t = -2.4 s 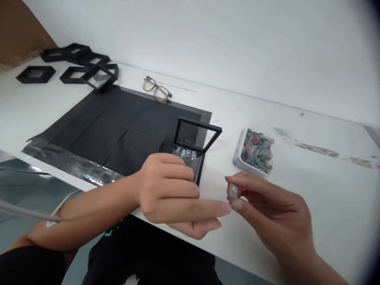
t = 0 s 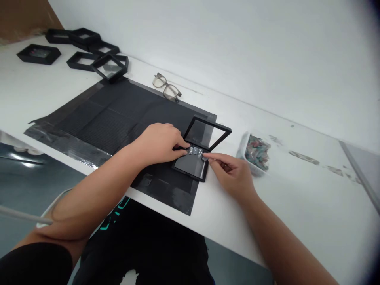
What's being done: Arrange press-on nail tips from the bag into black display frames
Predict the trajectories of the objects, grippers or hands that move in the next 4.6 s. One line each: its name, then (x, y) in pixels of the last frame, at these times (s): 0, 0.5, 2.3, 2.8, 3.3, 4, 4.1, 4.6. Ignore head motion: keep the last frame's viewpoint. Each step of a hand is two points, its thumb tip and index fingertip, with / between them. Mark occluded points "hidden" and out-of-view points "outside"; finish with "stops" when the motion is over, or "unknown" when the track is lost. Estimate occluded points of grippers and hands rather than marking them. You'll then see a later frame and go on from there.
clear plastic tub of colorful nail tips: (255, 153) (255, 153) (241, 159) (237, 171) (236, 172) (236, 170) (236, 170) (234, 184)
left hand: (184, 151)/(187, 147) (185, 147)/(186, 143) (229, 205)/(236, 189) (223, 195)/(214, 186) (224, 198)/(213, 188) (232, 215)/(225, 195) (233, 219)/(227, 200) (222, 218)/(224, 208)
right hand: (211, 160)/(203, 157) (205, 159)/(206, 151) (251, 172)/(255, 183) (245, 174)/(238, 170) (231, 180)/(227, 175) (252, 174)/(254, 170) (252, 175)/(257, 172) (239, 179)/(230, 177)

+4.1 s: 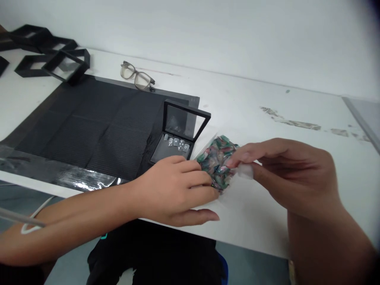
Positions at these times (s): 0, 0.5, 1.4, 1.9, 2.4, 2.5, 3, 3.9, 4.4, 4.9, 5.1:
clear plastic tub of colorful nail tips: (218, 162) (220, 177) stops
dark green nail tip: hidden hidden hidden (241, 217) (220, 209) (207, 203) (180, 177) (184, 184) hidden hidden hidden
left hand: (221, 219)/(215, 195) (211, 217)/(214, 204) (218, 206)/(226, 193) (233, 227)/(228, 200) (220, 216)/(214, 209) (212, 210)/(201, 205) (192, 182)/(170, 187) (195, 188)/(171, 197) (202, 197)/(215, 198) (201, 198)/(212, 200) (201, 197)/(212, 193)
right hand: (237, 164)/(241, 160) (226, 169)/(217, 168) (233, 194)/(231, 192) (238, 215)/(240, 219) (232, 197)/(234, 199) (238, 187)/(241, 190) (224, 161)/(227, 163) (225, 163)/(223, 160) (253, 144)/(250, 144) (244, 153)/(241, 151) (232, 179)/(226, 174)

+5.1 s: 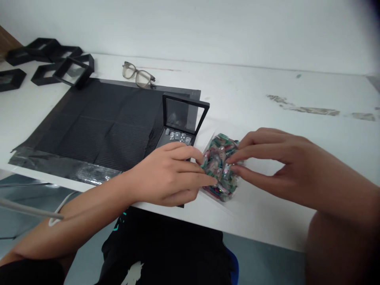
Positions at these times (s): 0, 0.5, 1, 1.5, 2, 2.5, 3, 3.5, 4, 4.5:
left hand: (202, 187)/(213, 182) (208, 197)/(203, 189) (208, 196)/(202, 189) (212, 196)/(217, 188) (220, 192)/(220, 174) (220, 195)/(219, 178) (213, 179)/(218, 170) (200, 179)/(214, 185) (198, 178)/(215, 182) (200, 172)/(214, 169)
right hand: (234, 168)/(229, 164) (227, 172)/(220, 171) (229, 172)/(230, 172) (235, 164)/(229, 165) (217, 180)/(214, 186) (215, 188)/(219, 191) (220, 181)/(212, 177) (209, 180)/(226, 190) (208, 182)/(222, 188) (212, 181)/(209, 176)

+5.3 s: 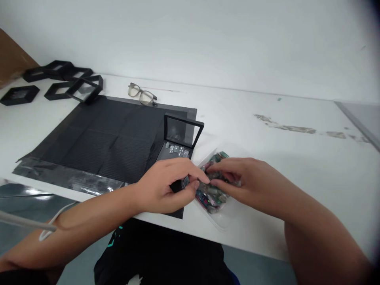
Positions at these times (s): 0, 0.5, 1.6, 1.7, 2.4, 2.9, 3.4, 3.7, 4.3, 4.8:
gray nail tip with white pattern: hidden hidden hidden hidden (210, 182) (207, 187) (182, 192) (166, 174) (162, 159) hidden
left hand: (196, 183)/(208, 182) (196, 182)/(208, 184) (200, 189)/(210, 181) (201, 191)/(209, 180) (213, 192)/(214, 170) (208, 191)/(219, 173) (185, 185)/(196, 180) (160, 170)/(166, 169) (157, 159)/(162, 158) (164, 159)/(163, 156)
right hand: (214, 180)/(206, 176) (211, 182)/(205, 185) (215, 172)/(208, 177) (218, 170)/(211, 176) (212, 174)/(212, 180) (211, 180)/(216, 185) (213, 170)/(211, 171) (217, 166)/(214, 165) (219, 167)/(215, 164) (222, 166)/(218, 162)

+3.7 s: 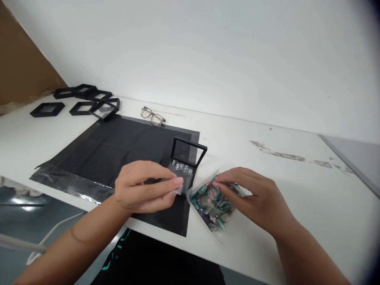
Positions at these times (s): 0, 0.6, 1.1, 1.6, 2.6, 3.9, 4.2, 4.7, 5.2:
gray nail tip with white pattern: (179, 188) (169, 175) hidden hidden (171, 170) stops
left hand: (173, 185)/(180, 184) (165, 175)/(169, 174) (171, 175)/(170, 173) (217, 220)/(211, 207) (229, 230)/(223, 210) (227, 231)/(221, 210) (228, 232)/(222, 210) (227, 234)/(217, 214) (227, 234)/(219, 215)
right hand: (219, 185)/(217, 184) (221, 187)/(217, 184) (224, 186)/(221, 182) (241, 172)/(243, 169) (233, 194)/(230, 188) (229, 192)/(220, 191) (231, 186)/(219, 187) (226, 194)/(220, 193) (229, 192)/(227, 192)

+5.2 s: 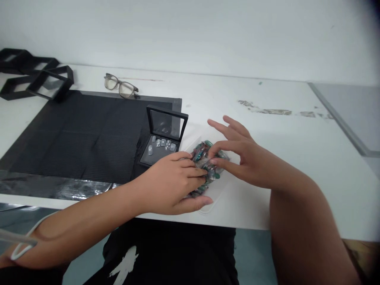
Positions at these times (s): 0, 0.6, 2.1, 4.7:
translucent gray nail tip: hidden hidden (227, 165) (217, 190)
left hand: (212, 203)/(205, 184) (212, 203)/(209, 179) (211, 181)/(215, 175) (219, 206)/(239, 199)
right hand: (214, 161)/(212, 161) (216, 158)/(212, 159) (226, 163)/(228, 166) (223, 191)/(217, 181)

